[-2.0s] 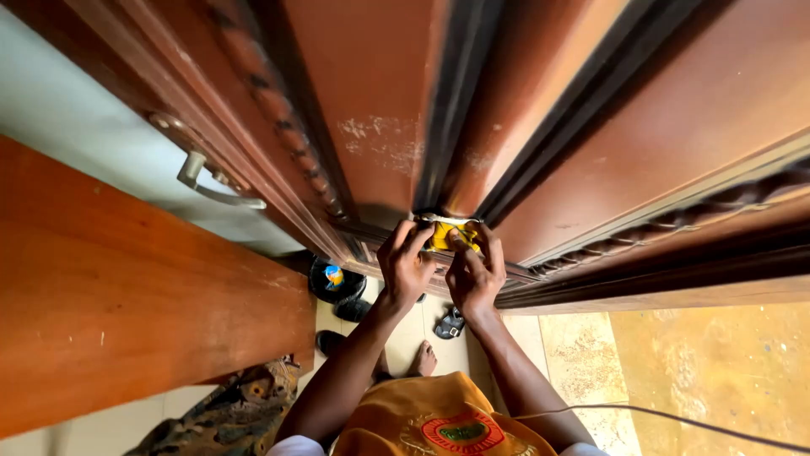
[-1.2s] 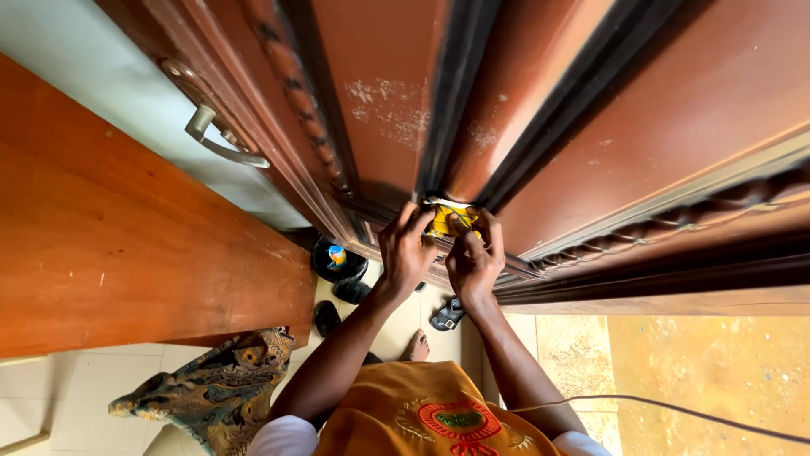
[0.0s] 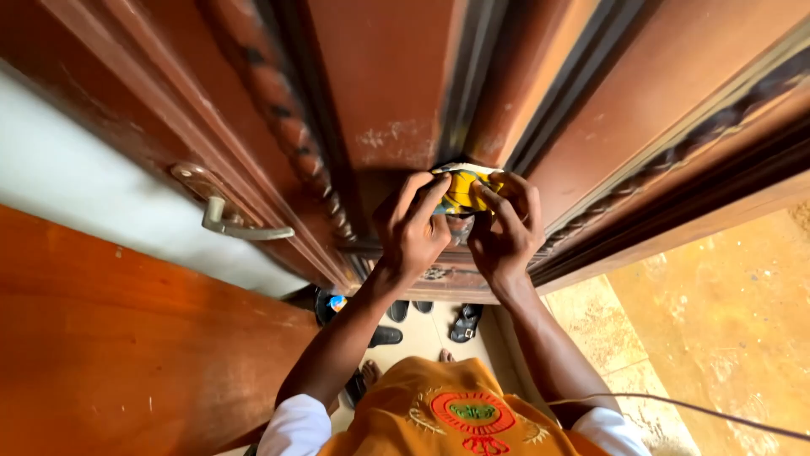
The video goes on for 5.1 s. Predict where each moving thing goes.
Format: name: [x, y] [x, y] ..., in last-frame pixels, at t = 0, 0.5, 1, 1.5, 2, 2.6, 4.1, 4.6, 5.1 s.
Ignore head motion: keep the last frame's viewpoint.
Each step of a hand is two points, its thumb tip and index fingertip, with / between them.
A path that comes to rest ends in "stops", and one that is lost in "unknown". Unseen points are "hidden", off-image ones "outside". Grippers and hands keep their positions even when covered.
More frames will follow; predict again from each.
yellow and blue patterned cloth: [466, 187] [465, 169] [454, 172] [450, 187] [451, 194] [446, 205] [417, 169] [414, 180] [409, 203]
left hand: [429, 204]/[444, 175] [433, 194]/[446, 158] [428, 196]/[438, 169] [428, 211]/[433, 184] [432, 214]/[442, 189] [428, 227]/[436, 204] [387, 197]/[397, 160] [387, 207]/[393, 173] [389, 227]/[391, 197]
right hand: [485, 200]/[480, 183] [484, 187]/[480, 163] [472, 191]/[467, 165] [464, 208]/[459, 183] [459, 210]/[459, 190] [452, 222]/[453, 201] [443, 181]/[431, 160] [439, 192]/[428, 173] [430, 209]/[421, 195]

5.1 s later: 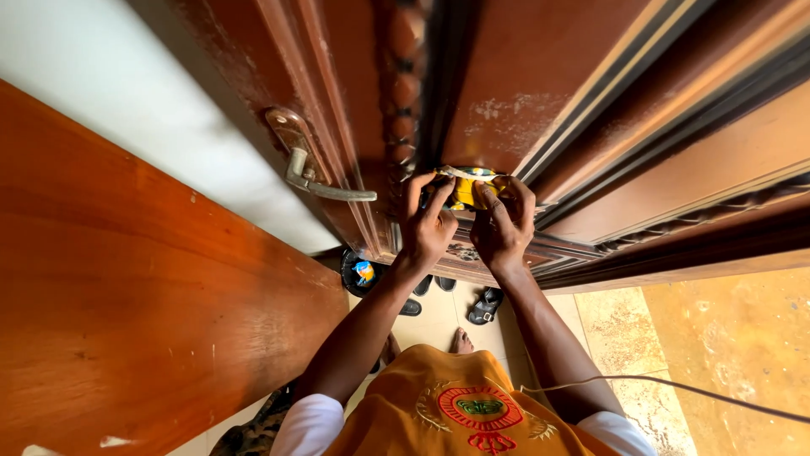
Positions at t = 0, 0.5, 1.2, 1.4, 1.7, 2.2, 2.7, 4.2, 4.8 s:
yellow and blue patterned cloth: [466, 189] [455, 206] [504, 161] [509, 164] [511, 162] [499, 158] [480, 177] [513, 150] [500, 157]
left hand: [439, 211]/[449, 180] [430, 222]/[440, 196] [467, 183]/[485, 144] [479, 187]/[488, 150] [470, 184]/[488, 152] [462, 173]/[473, 149] [447, 194]/[455, 168] [477, 184]/[487, 136] [470, 188]/[476, 148]
right hand: [487, 198]/[483, 183] [475, 220]/[464, 203] [522, 171]/[526, 160] [525, 170]/[527, 159] [526, 165]/[530, 157] [515, 164]/[518, 153] [499, 185]/[490, 171] [537, 166]/[539, 146] [523, 171]/[521, 152]

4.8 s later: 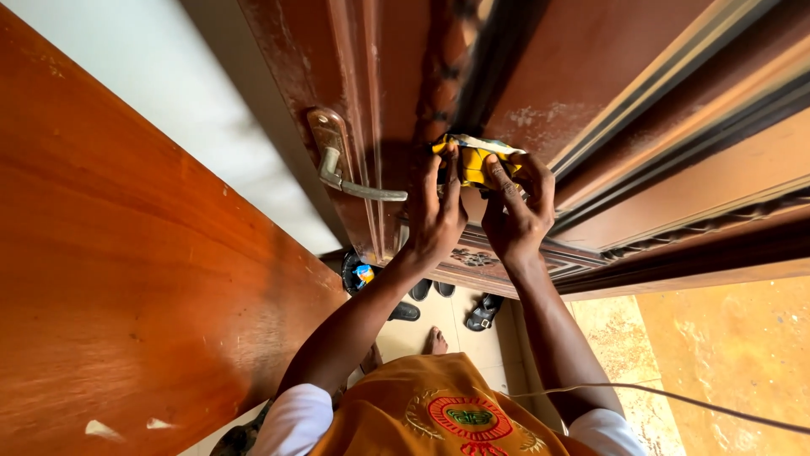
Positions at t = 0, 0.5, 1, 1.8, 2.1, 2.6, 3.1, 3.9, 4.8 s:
yellow and blue patterned cloth: [476, 162] [462, 180] [460, 190] [457, 204] [452, 207] [466, 217] [503, 197] [474, 203] [510, 204]
left hand: [449, 191]/[454, 151] [438, 205]/[439, 176] [440, 221]/[438, 188] [435, 233]/[436, 203] [433, 236]/[434, 204] [446, 251]/[445, 210] [463, 221]/[484, 185] [442, 217]/[453, 193] [473, 220]/[489, 191]
right hand: [498, 177]/[493, 157] [480, 197]/[472, 172] [479, 208]/[467, 182] [471, 223]/[460, 200] [471, 225]/[456, 203] [489, 243]/[476, 219] [521, 224]/[521, 199] [496, 225]/[486, 201] [534, 223]/[539, 204]

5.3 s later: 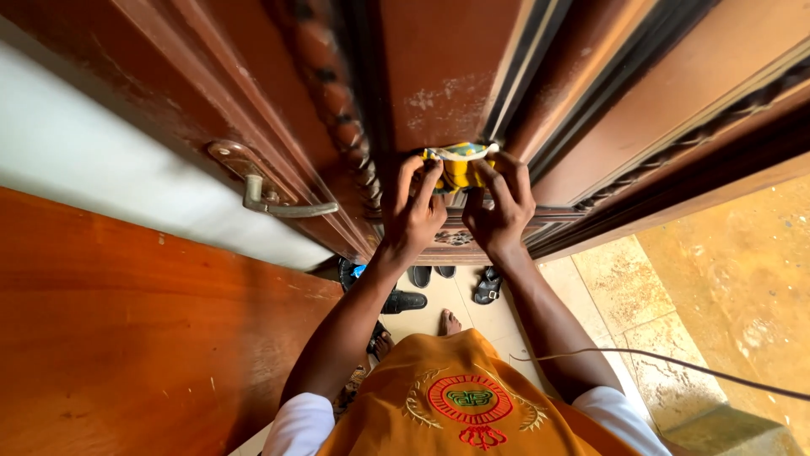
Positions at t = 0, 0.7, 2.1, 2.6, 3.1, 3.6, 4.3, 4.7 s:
yellow and blue patterned cloth: [459, 167] [455, 194] [402, 178] [380, 152] [362, 158] [370, 171] [382, 179] [387, 197]
left hand: [430, 190]/[438, 162] [437, 215]/[442, 190] [385, 199]/[371, 176] [388, 184]/[360, 149] [380, 189]/[346, 157] [377, 197]/[360, 170] [385, 214]/[379, 181] [392, 219]/[376, 184]
right hand: [486, 184]/[480, 160] [466, 210]/[468, 194] [434, 204]/[417, 178] [399, 181]/[388, 150] [383, 183]/[369, 157] [384, 193]/[376, 169] [395, 202]/[391, 184] [402, 208]/[391, 190]

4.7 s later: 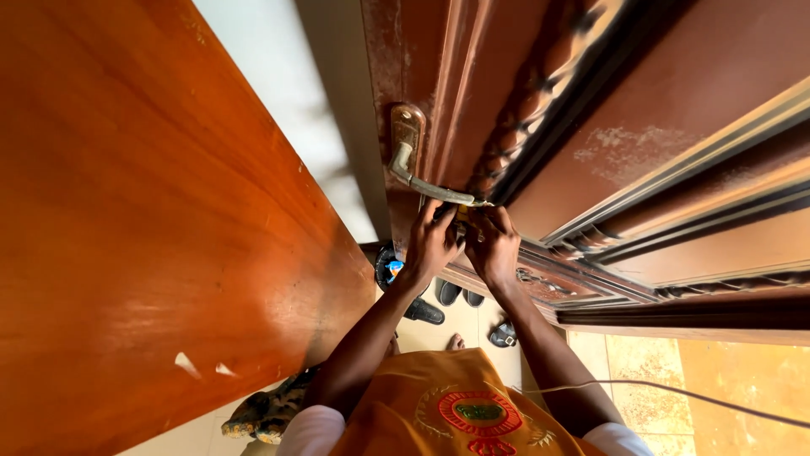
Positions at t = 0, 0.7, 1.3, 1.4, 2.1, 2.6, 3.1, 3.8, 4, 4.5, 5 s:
yellow and blue patterned cloth: [463, 215] [462, 172] [460, 163] [460, 161] [459, 161] [454, 165] [451, 179] [446, 200] [445, 209] [449, 232] [483, 227]
left hand: [459, 237]/[458, 201] [441, 216]/[436, 189] [456, 206]/[451, 182] [454, 207]/[450, 181] [466, 217]/[447, 183] [463, 220]/[441, 184] [441, 216]/[442, 204] [439, 224]/[443, 213] [443, 228]/[444, 218] [438, 240]/[435, 224] [407, 188]/[389, 166]
right hand: [473, 230]/[471, 210] [478, 202]/[479, 170] [467, 192]/[464, 157] [468, 190]/[461, 156] [464, 199]/[469, 147] [457, 211]/[456, 157] [444, 213]/[443, 174] [456, 215]/[450, 191] [452, 220]/[445, 197] [447, 241]/[461, 224] [509, 227]/[544, 214]

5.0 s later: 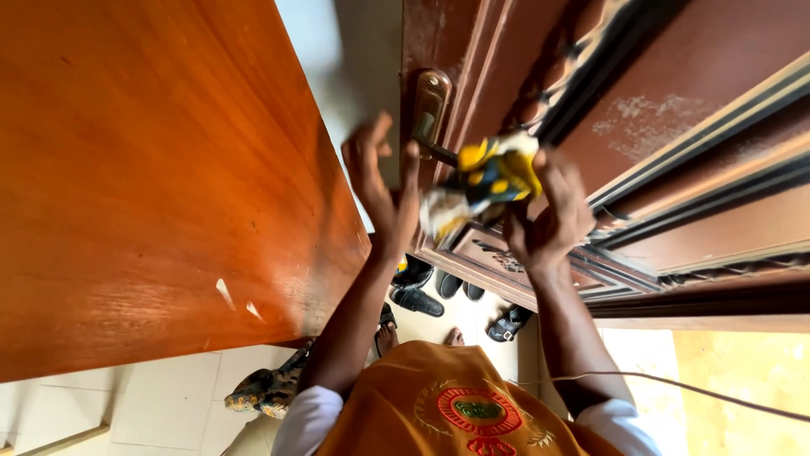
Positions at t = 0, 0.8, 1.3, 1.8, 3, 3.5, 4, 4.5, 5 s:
yellow and blue patterned cloth: [487, 177] [443, 149] [423, 159] [445, 166] [450, 177] [398, 152] [398, 130] [442, 201] [422, 146]
left hand: [414, 144]/[398, 123] [410, 125]/[386, 90] [387, 127]/[389, 96] [413, 151]/[399, 121] [367, 158]/[411, 156] [364, 177]/[408, 162] [368, 184]/[406, 160] [370, 179]/[412, 156] [424, 177]/[419, 159]
right hand: [511, 179]/[545, 161] [437, 176]/[442, 149] [429, 183]/[417, 161] [472, 208]/[447, 165] [481, 205]/[454, 178] [403, 205]/[390, 156] [403, 176]/[385, 146] [475, 222]/[435, 195] [455, 186]/[437, 147]

